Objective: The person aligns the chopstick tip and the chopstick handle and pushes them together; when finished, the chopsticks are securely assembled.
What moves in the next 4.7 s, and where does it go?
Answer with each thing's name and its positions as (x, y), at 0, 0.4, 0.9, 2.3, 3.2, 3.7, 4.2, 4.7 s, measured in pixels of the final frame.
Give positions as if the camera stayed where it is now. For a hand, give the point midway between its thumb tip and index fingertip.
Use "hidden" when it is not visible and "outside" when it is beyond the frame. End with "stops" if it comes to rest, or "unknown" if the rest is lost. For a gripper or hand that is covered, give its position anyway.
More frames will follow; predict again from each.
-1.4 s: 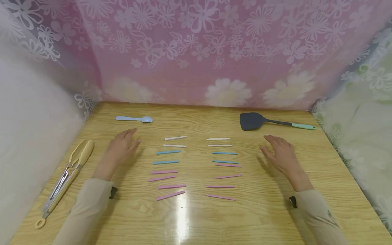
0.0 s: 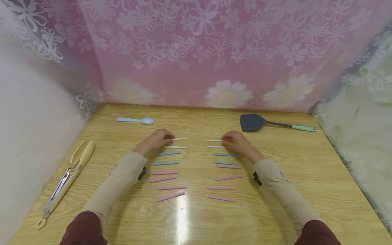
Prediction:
white chopstick handle: (177, 139) (177, 139) (178, 140) (186, 136) (187, 139) (187, 140) (188, 139) (187, 136)
white chopstick tip: (218, 140) (218, 140) (217, 141) (205, 137) (202, 139) (202, 140) (203, 140) (204, 137)
left hand: (178, 139) (178, 140) (178, 140) (186, 139) (189, 140) (188, 141) (189, 140) (187, 136)
right hand: (225, 141) (223, 141) (224, 142) (213, 139) (209, 141) (208, 141) (209, 141) (213, 139)

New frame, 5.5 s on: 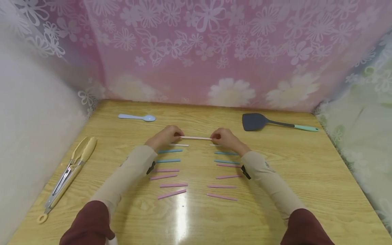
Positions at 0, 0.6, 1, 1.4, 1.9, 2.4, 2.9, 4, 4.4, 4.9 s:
white chopstick handle: (178, 145) (178, 145) (178, 145) (178, 145) (179, 145) (180, 145) (181, 144) (189, 141) stops
white chopstick tip: (216, 145) (216, 145) (216, 145) (216, 145) (220, 146) (221, 145) (219, 145) (208, 142) stops
left hand: (187, 138) (187, 137) (188, 137) (182, 135) (180, 143) (180, 144) (182, 144) (190, 142) stops
right hand: (215, 139) (215, 140) (215, 140) (220, 140) (225, 145) (225, 146) (224, 145) (214, 143) stops

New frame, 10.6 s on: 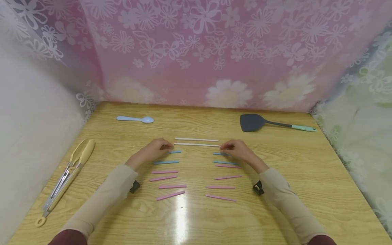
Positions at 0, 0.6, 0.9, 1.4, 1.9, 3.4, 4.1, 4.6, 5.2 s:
blue chopstick handle: (173, 152) (171, 152) (172, 152) (177, 149) (184, 147) (189, 146) (190, 146) (189, 145) (184, 145)
blue chopstick tip: (220, 154) (222, 154) (222, 154) (220, 151) (209, 148) (204, 146) stops
left hand: (176, 149) (174, 152) (174, 153) (179, 149) (187, 148) (189, 147) (191, 147) (191, 146) (183, 145)
right hand: (225, 150) (225, 154) (226, 154) (225, 151) (214, 148) stops

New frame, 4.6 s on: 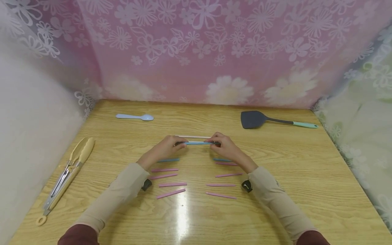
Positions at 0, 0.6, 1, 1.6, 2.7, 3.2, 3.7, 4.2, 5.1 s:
blue chopstick handle: (167, 161) (167, 161) (167, 161) (167, 161) (167, 161) (167, 161) (167, 161) (170, 160) (174, 154)
left hand: (191, 144) (183, 143) (181, 146) (183, 147) (183, 147) (181, 147) (175, 152) (172, 159) (177, 154)
right hand: (212, 143) (213, 144) (213, 146) (214, 149) (215, 149) (218, 148) (226, 157) (229, 160) (226, 156)

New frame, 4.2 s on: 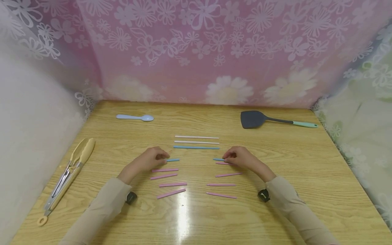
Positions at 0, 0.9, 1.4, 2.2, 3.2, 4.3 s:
blue chopstick handle: (170, 161) (174, 154) (185, 150) (187, 149) stops
blue chopstick tip: (222, 160) (219, 155) (210, 150) (205, 150) stops
left hand: (172, 159) (177, 154) (187, 151) (190, 150) stops
right hand: (228, 159) (226, 156) (218, 152) (212, 151) stops

